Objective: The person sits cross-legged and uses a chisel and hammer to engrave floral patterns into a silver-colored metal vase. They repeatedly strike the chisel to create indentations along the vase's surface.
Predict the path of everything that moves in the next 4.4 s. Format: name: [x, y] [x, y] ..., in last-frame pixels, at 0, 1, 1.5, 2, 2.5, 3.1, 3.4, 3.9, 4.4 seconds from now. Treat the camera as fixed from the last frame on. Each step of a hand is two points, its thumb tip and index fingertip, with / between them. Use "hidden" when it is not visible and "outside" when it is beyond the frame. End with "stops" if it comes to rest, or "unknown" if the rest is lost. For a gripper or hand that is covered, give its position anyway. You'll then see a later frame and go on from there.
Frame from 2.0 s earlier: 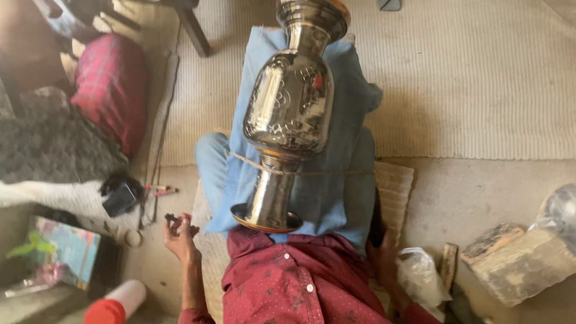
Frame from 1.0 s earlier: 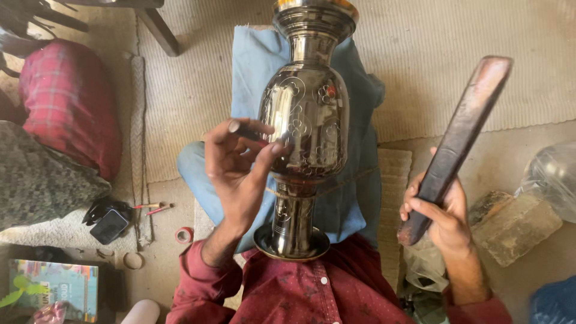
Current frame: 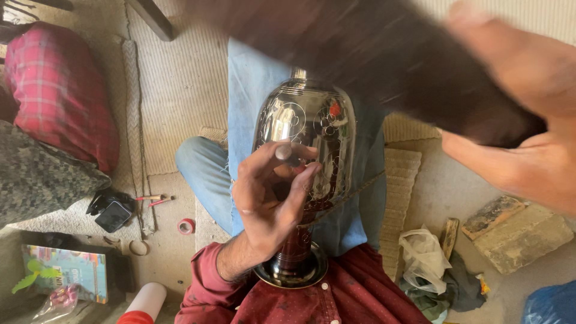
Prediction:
small chisel with red band: [292, 159] [352, 155] [368, 189] [359, 169] [307, 155] [292, 171] [278, 159] [299, 143] [362, 181]
dark wooden mallet stick: [369, 59] [472, 127] [494, 232] [477, 153] [408, 107] [395, 129] [398, 51] [415, 102] [449, 192]
left hand: [309, 170]/[281, 143] [343, 174]/[370, 135] [349, 201]/[404, 184] [341, 180]/[386, 147] [312, 166]/[305, 128] [306, 170]/[273, 158] [300, 169]/[264, 144] [317, 164]/[303, 121] [343, 193]/[396, 167]
right hand: [435, 138]/[402, 73] [439, 185]/[473, 138] [439, 216]/[519, 211] [443, 202]/[479, 170] [489, 147]/[441, 87] [471, 119]/[398, 104] [466, 113]/[393, 87] [470, 140]/[437, 73] [418, 215]/[459, 190]

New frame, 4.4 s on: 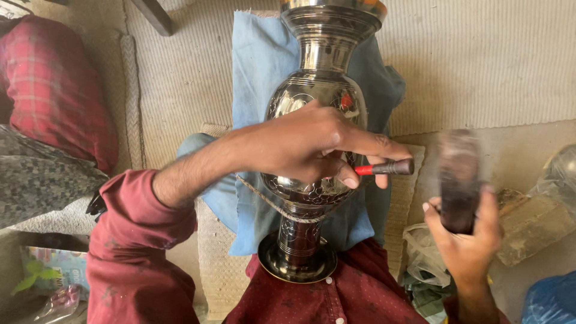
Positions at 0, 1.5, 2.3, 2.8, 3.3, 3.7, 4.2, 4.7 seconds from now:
small chisel with red band: [374, 169] [306, 138] [377, 180] [376, 207] [371, 206] [371, 205] [357, 170] [338, 146]
dark wooden mallet stick: [459, 182] [414, 74] [515, 244] [467, 240] [502, 293] [511, 248] [526, 192] [471, 96]
left hand: [354, 182]/[411, 154] [321, 156]/[301, 114] [357, 196]/[415, 171] [356, 209]/[413, 217] [349, 212]/[408, 223] [345, 202]/[406, 214] [337, 181]/[384, 153] [325, 159]/[344, 110]
right hand: [427, 206]/[470, 180] [481, 123]/[427, 52] [462, 225]/[553, 227] [425, 228]/[451, 233] [444, 237]/[472, 247] [446, 222]/[458, 226] [464, 202]/[536, 175] [465, 170]/[476, 120]

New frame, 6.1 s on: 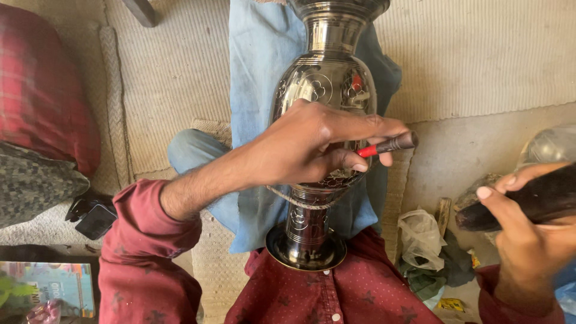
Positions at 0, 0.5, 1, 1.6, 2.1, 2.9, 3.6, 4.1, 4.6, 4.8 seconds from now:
small chisel with red band: [378, 148] [383, 183] [377, 182] [344, 132] [315, 132] [296, 146] [358, 128] [366, 144] [368, 161] [371, 179]
dark wooden mallet stick: [531, 200] [454, 200] [523, 200] [490, 80] [523, 52] [407, 98] [494, 112] [558, 160] [460, 156] [490, 171]
left hand: [362, 168]/[404, 126] [356, 184]/[422, 183] [356, 190]/[416, 180] [337, 149]/[353, 99] [322, 151]/[313, 104] [317, 153]/[282, 124] [354, 154]/[361, 92] [362, 169]/[383, 112] [360, 182]/[403, 137] [354, 193]/[401, 163]
right hand: [476, 190]/[539, 158] [439, 210]/[480, 214] [451, 200]/[526, 191] [476, 161]/[485, 94] [481, 120]/[479, 83] [529, 114]/[422, 71] [490, 169]/[530, 126] [495, 177]/[518, 171] [455, 198]/[508, 153] [458, 202]/[524, 170]

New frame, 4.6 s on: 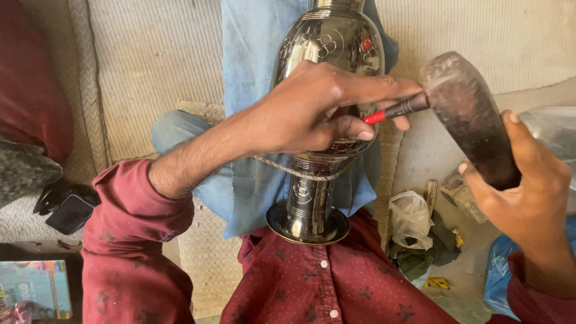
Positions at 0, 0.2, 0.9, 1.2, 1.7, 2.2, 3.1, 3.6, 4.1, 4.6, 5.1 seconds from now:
small chisel with red band: [388, 113] [390, 134] [386, 136] [362, 115] [332, 121] [307, 138] [353, 112] [372, 138] [376, 172] [373, 192] [361, 154]
dark wooden mallet stick: [472, 119] [502, 133] [519, 138] [538, 104] [446, 92] [387, 85] [484, 70] [545, 125] [485, 158] [478, 219] [491, 129]
left hand: [377, 139]/[430, 82] [370, 152]/[426, 112] [363, 151]/[416, 115] [356, 138]/[373, 89] [336, 129]/[331, 95] [316, 135]/[294, 119] [345, 132]/[348, 81] [360, 153]/[380, 119] [356, 178]/[394, 163] [349, 186]/[396, 187] [334, 160]/[350, 147]
right hand: [463, 166]/[527, 108] [465, 170]/[540, 128] [464, 175]/[511, 140] [495, 157]/[509, 161] [517, 112]/[528, 117] [508, 121]/[517, 124] [518, 132]/[526, 131] [496, 160]/[502, 154] [462, 202]/[471, 203] [438, 196]/[476, 196] [480, 174]/[496, 144]

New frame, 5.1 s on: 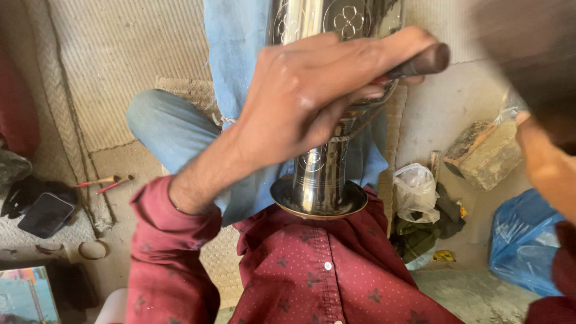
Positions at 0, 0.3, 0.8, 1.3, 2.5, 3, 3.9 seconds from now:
small chisel with red band: [405, 68] [354, 58] hidden hidden [406, 62] [457, 89] [452, 149]
dark wooden mallet stick: [536, 63] [552, 31] [332, 37] [308, 116] [510, 38] [521, 79] [544, 159]
left hand: [358, 91]/[393, 51] [354, 70]/[356, 16] [307, 103]/[265, 84] [306, 111]/[269, 94] [394, 85]/[418, 29] [416, 105]/[476, 67] [403, 137]/[490, 137]
right hand: [517, 124]/[545, 80] [542, 96]/[564, 55] [530, 76]/[548, 39] [521, 75]/[534, 46] [537, 97]/[553, 85] [546, 131]/[565, 129] [493, 164]/[547, 162]

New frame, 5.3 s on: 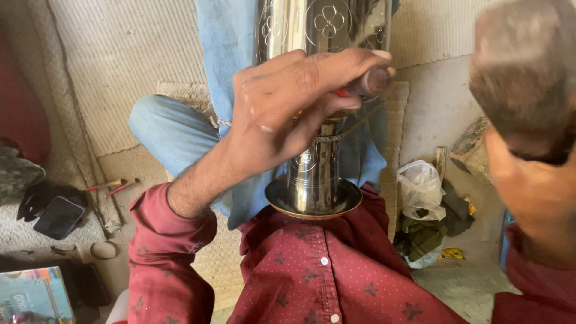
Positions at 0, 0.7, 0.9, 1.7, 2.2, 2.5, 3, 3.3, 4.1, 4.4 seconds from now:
small chisel with red band: [362, 86] hidden hidden hidden hidden hidden hidden [388, 146] [433, 90] [433, 96]
dark wooden mallet stick: [527, 81] [420, 157] [392, 183] [390, 147] [460, 124] [488, 134] [496, 139] [554, 155] [483, 147] [500, 165]
left hand: [346, 99]/[360, 61] [310, 110]/[300, 95] [307, 116]/[294, 102] [321, 119]/[308, 105] [340, 122]/[326, 100] [354, 133]/[342, 103] [350, 119]/[387, 111] [347, 134]/[370, 135] [403, 97]/[469, 69] [386, 92]/[469, 75]
right hand: [499, 132]/[530, 112] [538, 131]/[539, 97] [544, 137]/[540, 99] [553, 148]/[515, 92] outside/[545, 104] outside/[569, 115] [560, 178]/outside [514, 154]/[540, 127] [398, 148]/[458, 114] [459, 160]/[550, 154]

